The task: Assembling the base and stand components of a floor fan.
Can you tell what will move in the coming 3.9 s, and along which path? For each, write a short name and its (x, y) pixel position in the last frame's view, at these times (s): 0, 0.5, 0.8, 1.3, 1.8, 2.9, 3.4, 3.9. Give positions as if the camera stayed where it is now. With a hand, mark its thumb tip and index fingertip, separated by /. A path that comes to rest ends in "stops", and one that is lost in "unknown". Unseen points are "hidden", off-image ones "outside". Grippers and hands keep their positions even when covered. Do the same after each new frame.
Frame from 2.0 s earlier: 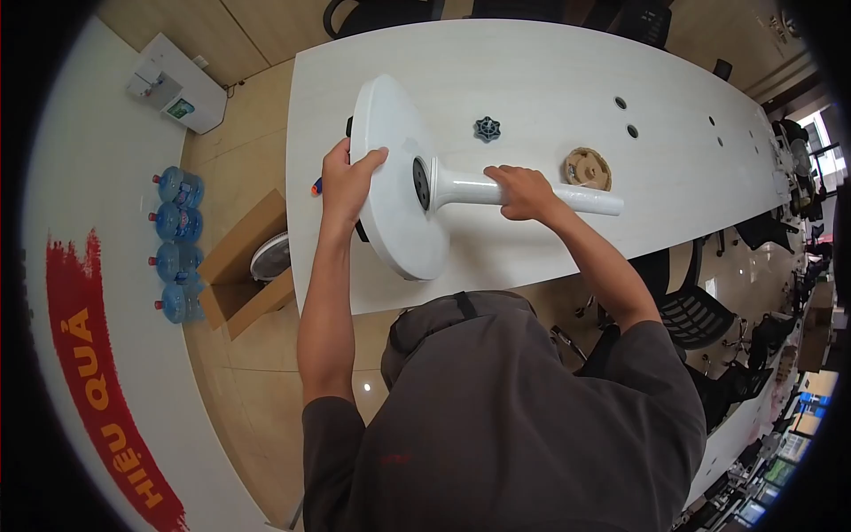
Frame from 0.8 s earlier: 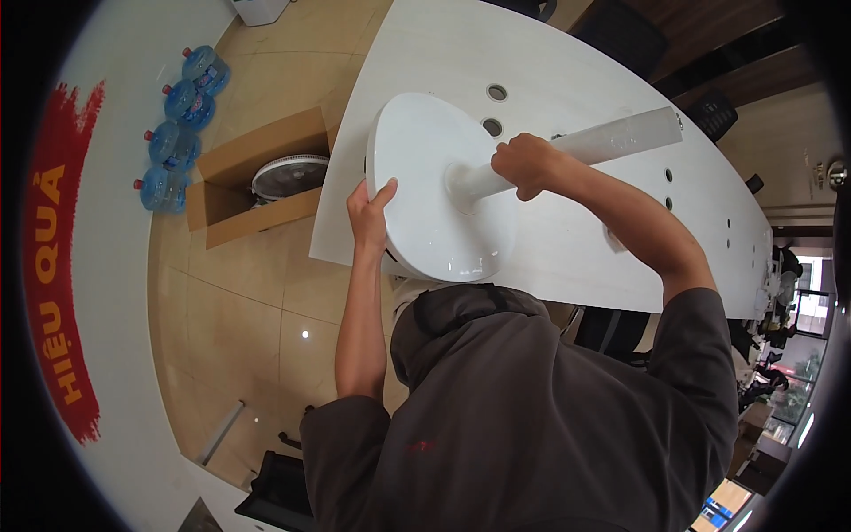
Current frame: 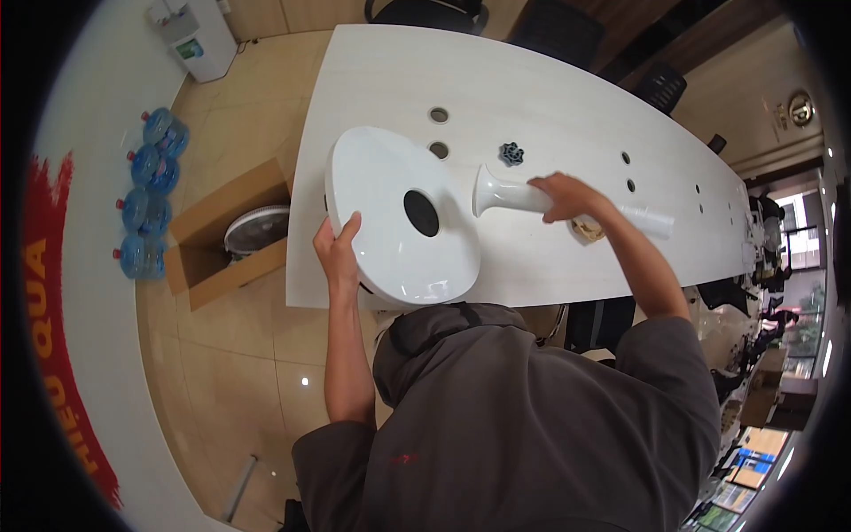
white fan base with black underside: (407, 213) (440, 200) (457, 194) (457, 194) (466, 184) (485, 158) (453, 168) (460, 163)
white fan stand pole: (569, 206) (559, 234) (558, 215) (569, 219) stops
dark star-shaped screw knob: (512, 154) (512, 154) (512, 154) (498, 160) (586, 232) (558, 202) (536, 241) (510, 348)
left hand: (357, 214)/(358, 208) (409, 186)/(398, 178) (444, 178)/(427, 170) (430, 176)/(413, 170) (469, 128)/(455, 131) (527, 175)/(523, 136) (468, 245)/(477, 212) (470, 227)/(478, 198)
right hand: (549, 218)/(530, 187) (522, 245)/(516, 216) (507, 227)/(508, 195) (490, 163)/(490, 160) (583, 217)/(564, 222) (545, 185)/(543, 189) (526, 244)/(527, 241) (500, 345)/(500, 344)

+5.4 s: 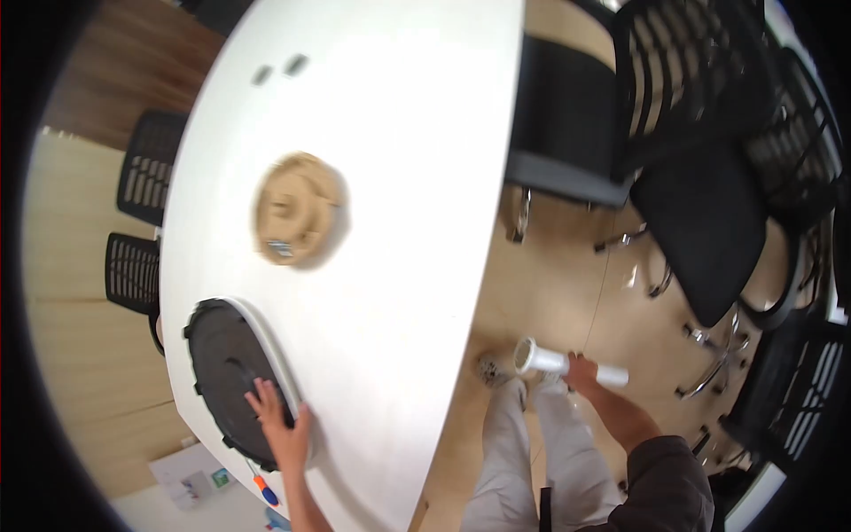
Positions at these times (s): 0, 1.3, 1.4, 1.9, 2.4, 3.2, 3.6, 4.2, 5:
white fan base with black underside: (243, 382) (258, 380) (258, 380) (281, 373) (294, 357) (276, 363) (236, 390) (213, 405) (202, 413)
white fan stand pole: (572, 366) (347, 95) (351, 98) (322, 103) stops
dark star-shaped screw knob: hidden (381, 99) (382, 98) (314, 105) (266, 259) (246, 279) (254, 361) (268, 390) (256, 391)
left hand: (302, 412)/(270, 385) (344, 425)/(326, 416) (338, 431)/(323, 423) (297, 451)/(307, 467) (267, 428)/(286, 434) (237, 414)/(248, 421) (207, 444)/(217, 452) (197, 471)/(208, 481) (195, 476)/(200, 485)
right hand: (563, 378)/(571, 358) (365, 115)/(378, 95) (364, 117)/(377, 97) (289, 115)/(310, 107) (245, 263)/(257, 239) (238, 286)/(246, 282) (235, 358)/(248, 343) (271, 424)/(264, 369) (222, 386)/(263, 355)

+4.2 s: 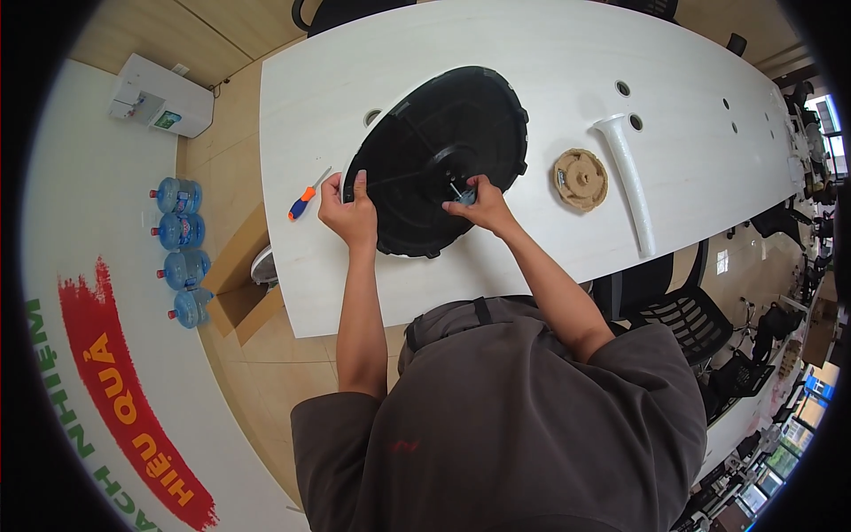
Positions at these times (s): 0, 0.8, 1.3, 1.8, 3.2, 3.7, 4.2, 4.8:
white fan base with black underside: (439, 162) (451, 169) (456, 172) (475, 178) (457, 262) stops
left hand: (362, 170)/(347, 179) (383, 182)/(365, 186) (387, 183)/(369, 188) (406, 215)/(402, 205) (417, 320)/(421, 317) (406, 323)/(413, 320) (409, 321)/(414, 321) (416, 324)/(415, 319)
right hand: (446, 209)/(471, 182) (470, 172)/(485, 181) (467, 186)/(481, 186) (467, 192)/(467, 179) (484, 269)/(469, 257) (481, 282)/(470, 269) (497, 301)/(491, 289) (526, 301)/(521, 293)

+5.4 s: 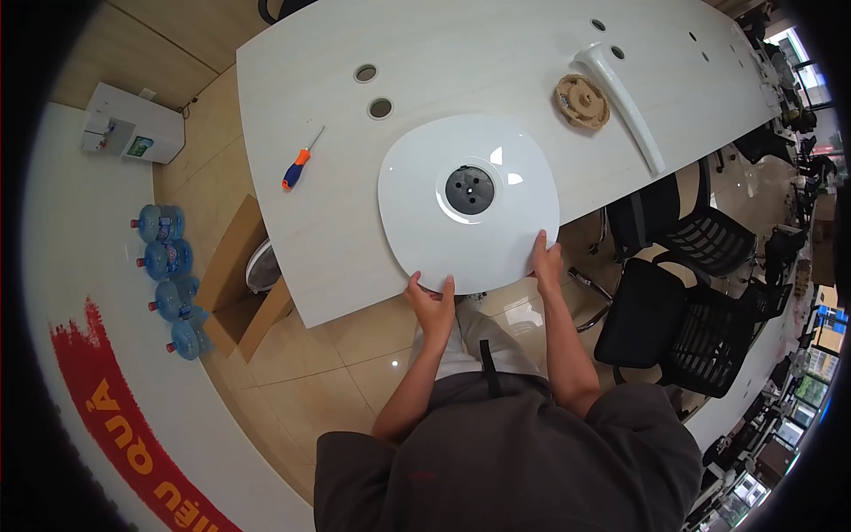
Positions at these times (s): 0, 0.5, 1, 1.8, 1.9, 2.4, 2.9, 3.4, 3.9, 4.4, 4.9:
white fan base with black underside: (469, 198) (439, 175) (426, 172) stops
white fan stand pole: (629, 106) (629, 106) (629, 106) (629, 106) (629, 96) (621, 65) (414, 185) (417, 131) (406, 105) (390, 125) (389, 126)
left hand: (450, 279)/(417, 273) (403, 242)/(368, 233) (391, 238)/(361, 232) (375, 282)/(361, 292) (376, 280)/(361, 291) (392, 216)/(368, 217) (410, 185)/(435, 171) (395, 188)/(426, 170) (387, 215)/(393, 215) (380, 239)/(381, 237) (400, 206)/(384, 205)
right hand: (541, 232)/(545, 247) (501, 223)/(503, 237) (493, 231)/(499, 243) (630, 163)/(649, 137) (633, 162)/(652, 139) (670, 140)/(677, 114) (665, 160)/(633, 82) (478, 104)/outside (463, 18)/outside (425, 49)/outside (401, 53)/outside

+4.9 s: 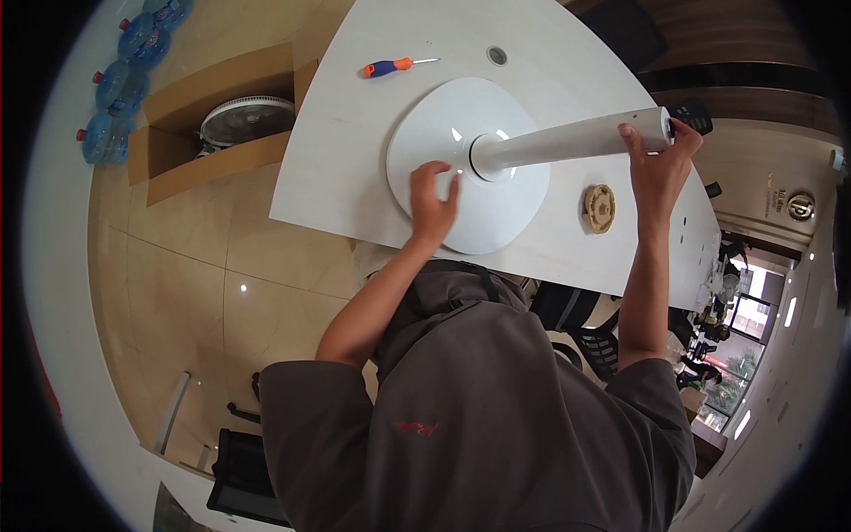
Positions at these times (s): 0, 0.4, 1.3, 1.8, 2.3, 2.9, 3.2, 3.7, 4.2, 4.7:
left hand: (460, 178)/(449, 167) (579, 166)/(569, 127) (584, 174)/(571, 132) (586, 164)/(565, 127) stops
right hand: (623, 123)/(673, 126) (643, 149)/(677, 127) (637, 167)/(649, 129) (643, 158)/(651, 117) (646, 165)/(655, 124) (643, 159)/(647, 121) (646, 167)/(655, 118) (635, 188)/(647, 129) (636, 190)/(651, 127) (641, 182)/(659, 122)

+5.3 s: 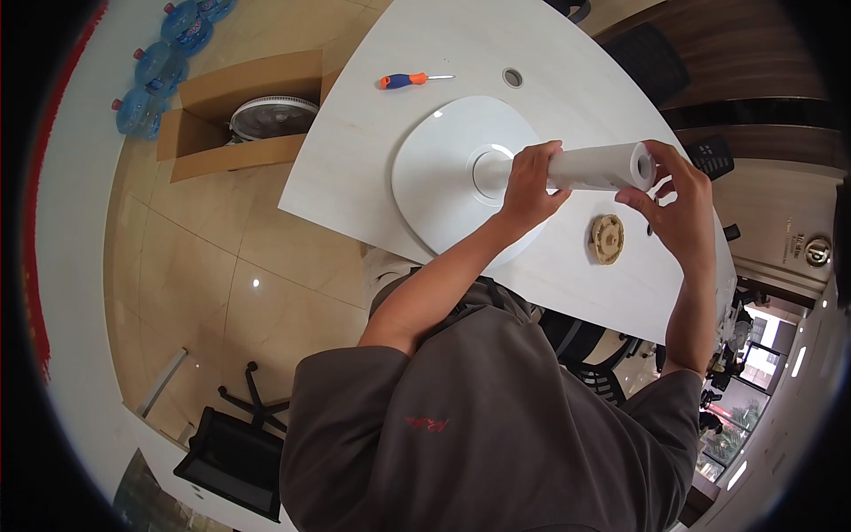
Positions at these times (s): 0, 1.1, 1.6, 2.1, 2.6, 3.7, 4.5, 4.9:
white fan stand pole: (565, 169) (560, 161) (560, 161) (566, 163) (564, 162) (574, 167) (593, 166) (602, 170)
left hand: (567, 188)/(559, 146) (394, 214)/(376, 201) (389, 215)/(373, 203) (395, 210)/(380, 198) (396, 212)/(380, 200) (410, 206)/(393, 200) (387, 205)/(396, 202) (388, 195)/(391, 190)
right hand: (618, 206)/(635, 143) (634, 171)/(636, 131) (635, 170)/(641, 131) (639, 174)/(649, 134) (637, 172)/(647, 133) (648, 186)/(653, 146) (628, 177)/(634, 139) (629, 154)/(639, 119)

